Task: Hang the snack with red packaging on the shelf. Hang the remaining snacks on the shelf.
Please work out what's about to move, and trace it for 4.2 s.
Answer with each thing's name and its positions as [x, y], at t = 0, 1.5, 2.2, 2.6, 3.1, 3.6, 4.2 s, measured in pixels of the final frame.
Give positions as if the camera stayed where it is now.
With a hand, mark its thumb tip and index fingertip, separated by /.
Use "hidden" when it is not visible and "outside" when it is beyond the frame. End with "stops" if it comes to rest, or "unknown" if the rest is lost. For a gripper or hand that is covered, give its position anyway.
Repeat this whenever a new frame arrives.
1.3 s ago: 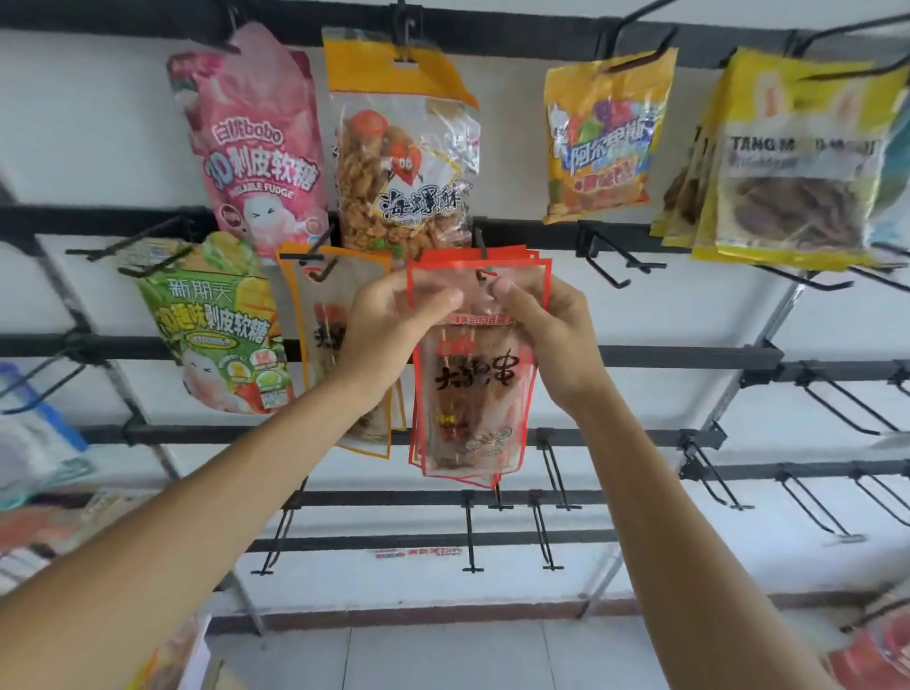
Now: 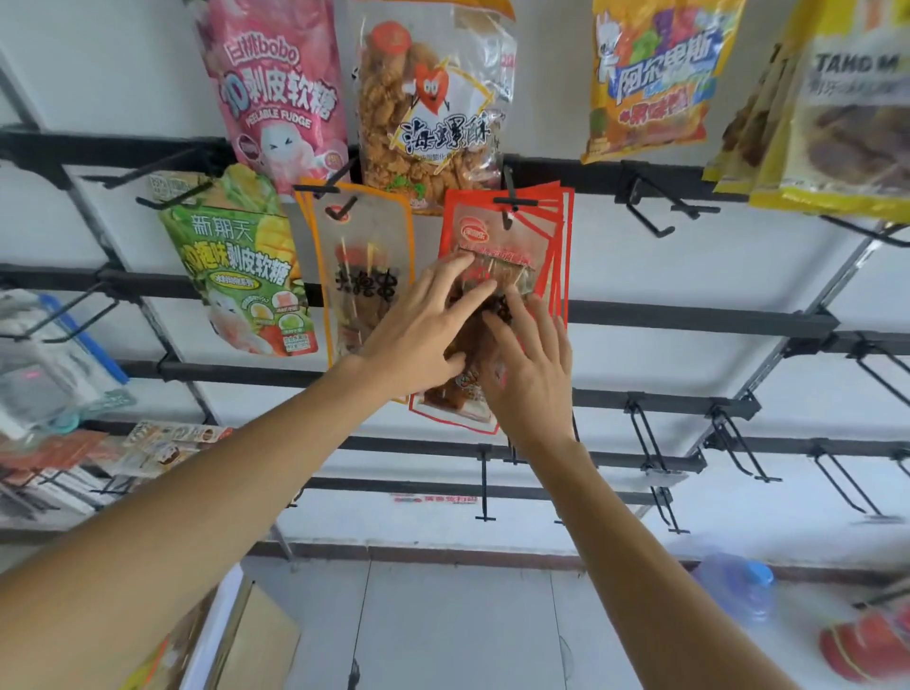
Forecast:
green peelable gummy pouch: hidden outside [42, 595] [63, 594] [18, 617] [39, 611] [15, 580]
left hand: [461, 351]/[484, 282] outside outside/[5, 627] outside/[16, 626] outside/[13, 629] outside/[3, 604] outside/[2, 566]
right hand: [493, 360]/[491, 316] [36, 600]/[70, 574] [12, 652]/[55, 625] [34, 624]/[117, 593] [10, 643]/[27, 625] [54, 624]/[44, 608] [42, 552]/[57, 555]

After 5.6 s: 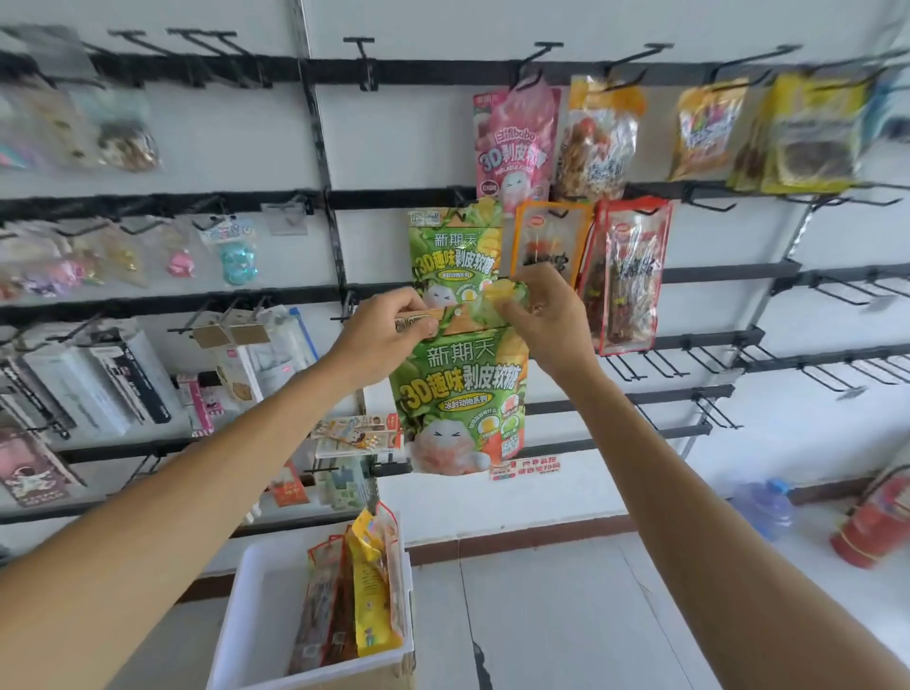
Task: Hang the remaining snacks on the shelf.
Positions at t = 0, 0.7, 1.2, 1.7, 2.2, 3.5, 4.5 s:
green peelable gummy pouch: [459, 387] [453, 300] [459, 258] [472, 267] [453, 266] stops
left hand: [436, 323]/[428, 330] [436, 244]/[438, 237] [431, 265]/[447, 226] [439, 265]/[450, 225] [431, 285]/[450, 241] [316, 522]/[330, 476] [275, 646]/[281, 621]
right hand: [500, 302]/[507, 286] [480, 244]/[482, 249] [477, 213]/[479, 217] [472, 214]/[474, 220] [482, 224]/[490, 207] [361, 501]/[374, 471] [323, 607]/[335, 613]

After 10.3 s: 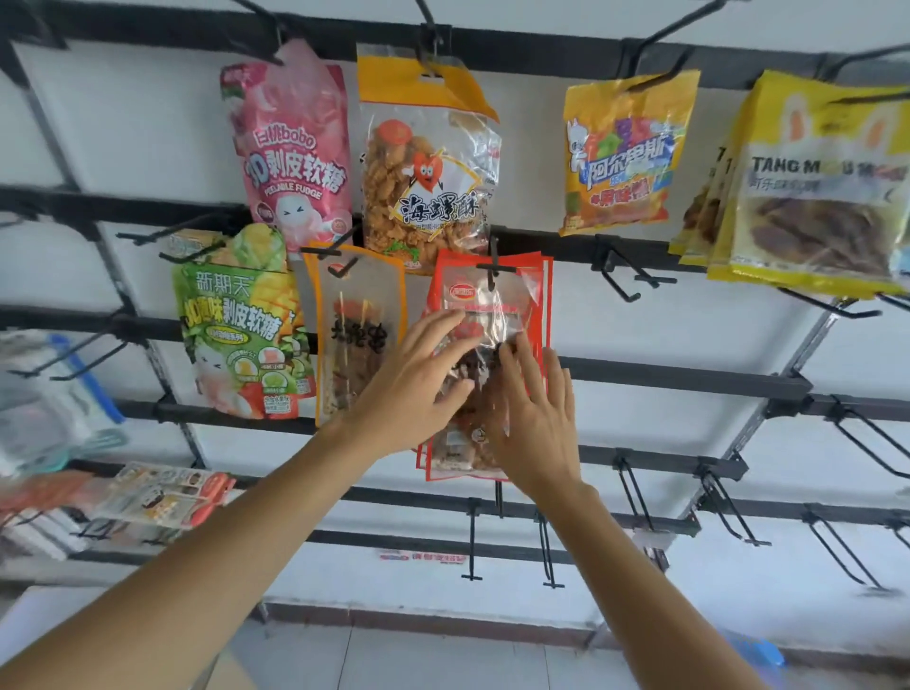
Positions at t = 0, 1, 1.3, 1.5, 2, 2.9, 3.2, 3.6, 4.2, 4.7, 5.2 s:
red-edged clear skewer snack packet: outside outside outside outside outside outside [23, 684] outside outside outside outside
left hand: [471, 377]/[479, 331] outside outside outside outside outside outside outside outside outside outside
right hand: [497, 404]/[507, 346] outside/[79, 619] outside/[45, 633] outside/[49, 637] outside/[46, 681] outside outside outside outside outside outside

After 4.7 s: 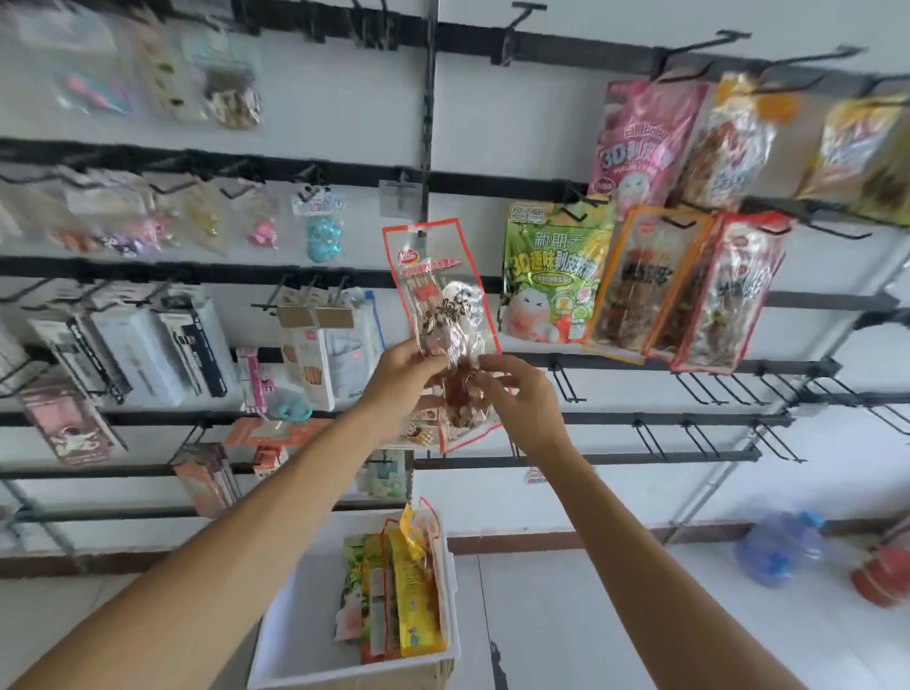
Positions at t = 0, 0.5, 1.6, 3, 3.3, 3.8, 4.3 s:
red-edged clear skewer snack packet: [448, 330] [507, 357] [803, 413] [757, 301] [745, 308] [734, 306] [729, 286]
left hand: [447, 362]/[452, 351] [480, 357]/[483, 345] [841, 344]/[847, 339] [748, 261]/[765, 225] [741, 284]/[751, 245] [719, 310]/[736, 253] [695, 375]/[697, 334]
right hand: [481, 374]/[478, 360] [522, 375]/[518, 370] [862, 344]/[868, 326] [788, 228]/[778, 232] [777, 234]/[772, 237] [777, 291]/[794, 253] [728, 341]/[719, 305]

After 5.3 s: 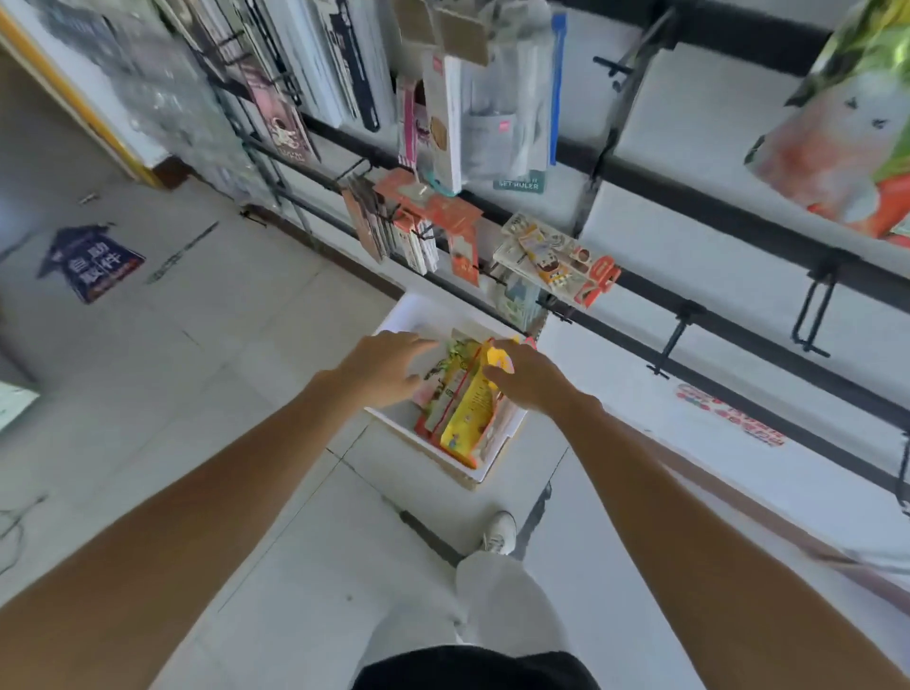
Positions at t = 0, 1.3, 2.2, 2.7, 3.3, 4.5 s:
red-edged clear skewer snack packet: hidden [517, 395] outside outside hidden outside
left hand: [418, 369]/[440, 332] [487, 377]/[494, 366] outside unknown
right hand: [485, 364]/[494, 344] [521, 411]/[527, 390] outside unknown

